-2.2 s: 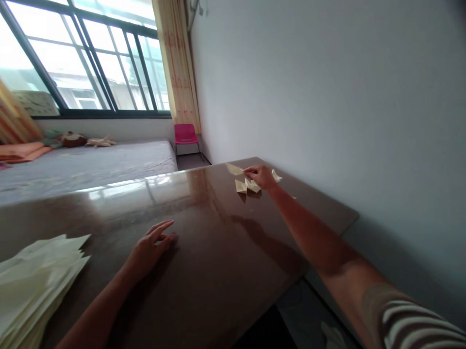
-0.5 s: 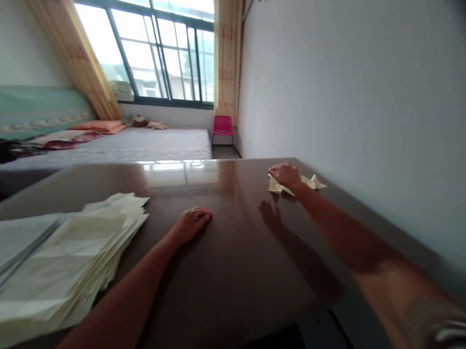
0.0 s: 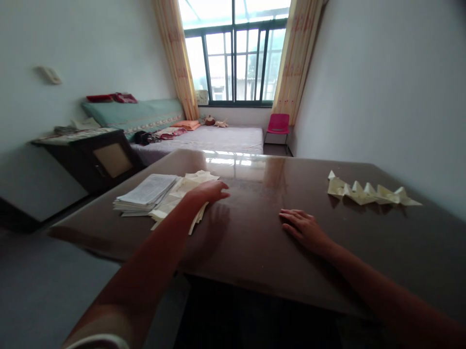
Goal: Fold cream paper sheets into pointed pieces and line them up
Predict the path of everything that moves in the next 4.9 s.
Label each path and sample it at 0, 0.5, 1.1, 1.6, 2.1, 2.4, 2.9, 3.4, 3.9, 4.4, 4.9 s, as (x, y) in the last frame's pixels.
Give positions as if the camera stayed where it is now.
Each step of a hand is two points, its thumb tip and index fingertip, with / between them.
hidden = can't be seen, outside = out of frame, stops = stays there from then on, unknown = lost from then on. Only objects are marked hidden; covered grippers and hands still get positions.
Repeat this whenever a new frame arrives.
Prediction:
creased cream paper sheet: (178, 197) (186, 202) (272, 199) (269, 198) (266, 196) (265, 197) (266, 195) (267, 195) (271, 201) (268, 206) (267, 203)
left hand: (229, 199)/(226, 191) (194, 196)/(190, 200) (263, 209)/(271, 210) (257, 207)/(261, 206) (255, 197)/(253, 182) (255, 200)/(257, 198) (268, 215)/(273, 206) (262, 208)/(266, 205) (257, 202)/(262, 204) (247, 212)/(263, 216) (251, 211)/(260, 214)
right hand: (285, 226)/(278, 216) (285, 225)/(278, 216) (301, 196)/(296, 183) (287, 215)/(278, 206) (278, 196)/(280, 186) (276, 197)/(274, 192) (277, 197)/(273, 192) (276, 213)/(276, 199) (283, 205)/(277, 204) (278, 211)/(274, 212) (273, 201)/(279, 206)

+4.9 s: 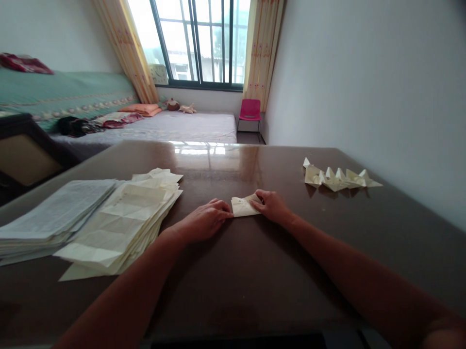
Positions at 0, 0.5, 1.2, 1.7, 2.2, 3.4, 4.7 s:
left hand: (226, 219)/(237, 220) (244, 234)/(251, 210) (243, 233)/(251, 215) (240, 226)/(244, 218) (235, 215)/(235, 216) (245, 205)/(240, 206) (241, 212)/(245, 213)
right hand: (251, 201)/(259, 205) (251, 201)/(255, 202) (238, 242)/(234, 208) (249, 227)/(250, 200) (248, 210)/(249, 199) (254, 187)/(254, 187) (258, 200)/(256, 190)

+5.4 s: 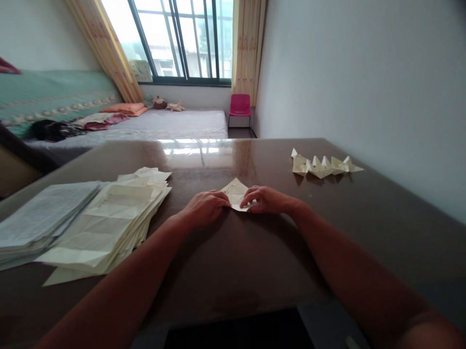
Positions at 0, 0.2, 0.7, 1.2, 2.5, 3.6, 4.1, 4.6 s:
left hand: (221, 207)/(232, 208) (220, 207)/(231, 209) (221, 208)/(230, 211) (225, 211)/(237, 209) (229, 213)/(241, 206) (219, 206)/(228, 201) (230, 213)/(231, 215) (235, 205)/(231, 208)
right hand: (251, 212)/(243, 209) (245, 204)/(249, 210) (245, 200)/(252, 204) (244, 200)/(253, 204) (258, 202)/(259, 200) (247, 198)/(247, 200) (247, 198)/(244, 201) (249, 208)/(244, 209)

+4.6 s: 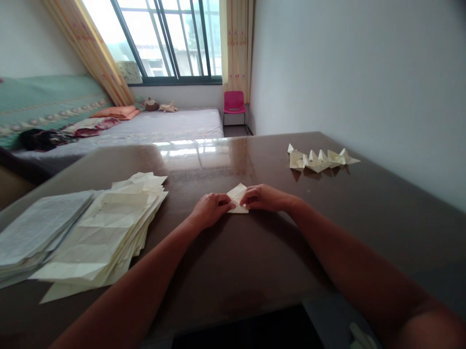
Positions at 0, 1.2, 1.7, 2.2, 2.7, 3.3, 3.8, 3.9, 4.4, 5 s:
creased cream paper sheet: (237, 200) (237, 198) (238, 198) (238, 195) (237, 196) (243, 201) (238, 215) (236, 216) (240, 206) (238, 205)
left hand: (234, 205)/(230, 209) (230, 200)/(229, 203) (232, 200)/(230, 201) (236, 221)/(245, 205) (233, 215)/(245, 208) (235, 218)/(238, 212) (235, 214)/(237, 215) (239, 219)/(238, 215) (232, 215)/(237, 213) (232, 213)/(235, 215)
right hand: (248, 207)/(243, 208) (255, 218)/(241, 215) (255, 217)/(244, 219) (258, 219)/(247, 219) (252, 203)/(245, 207) (249, 201)/(245, 192) (237, 213)/(238, 217) (236, 216)/(235, 220) (249, 222)/(240, 200) (247, 221)/(242, 209)

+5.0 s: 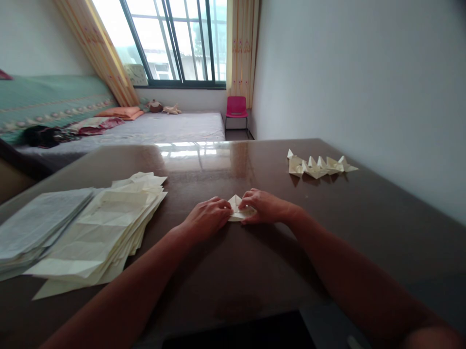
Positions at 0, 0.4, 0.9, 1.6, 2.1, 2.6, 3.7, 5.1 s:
left hand: (231, 215)/(233, 218) (226, 207)/(226, 210) (226, 206)/(228, 201) (228, 222)/(241, 213) (228, 223)/(242, 213) (221, 216)/(222, 218) (232, 200)/(238, 190) (226, 202)/(227, 204)
right hand: (245, 224)/(241, 213) (245, 207)/(247, 211) (247, 208)/(247, 207) (246, 208)/(246, 206) (247, 222)/(244, 224) unknown

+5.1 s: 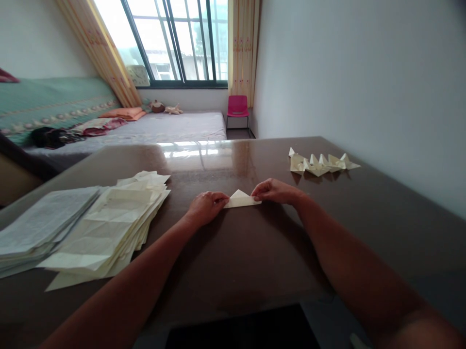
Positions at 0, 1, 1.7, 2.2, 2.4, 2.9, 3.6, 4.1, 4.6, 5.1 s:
left hand: (227, 200)/(229, 202) (235, 209)/(245, 202) (235, 213)/(244, 203) (227, 210)/(230, 207) (227, 209)/(228, 209) (239, 205)/(244, 197) (241, 210)/(244, 209) (241, 210)/(246, 208) (242, 207)/(243, 207) (241, 204)/(242, 197)
right hand: (255, 200)/(251, 200) (254, 199)/(254, 198) (255, 214)/(250, 206) unknown

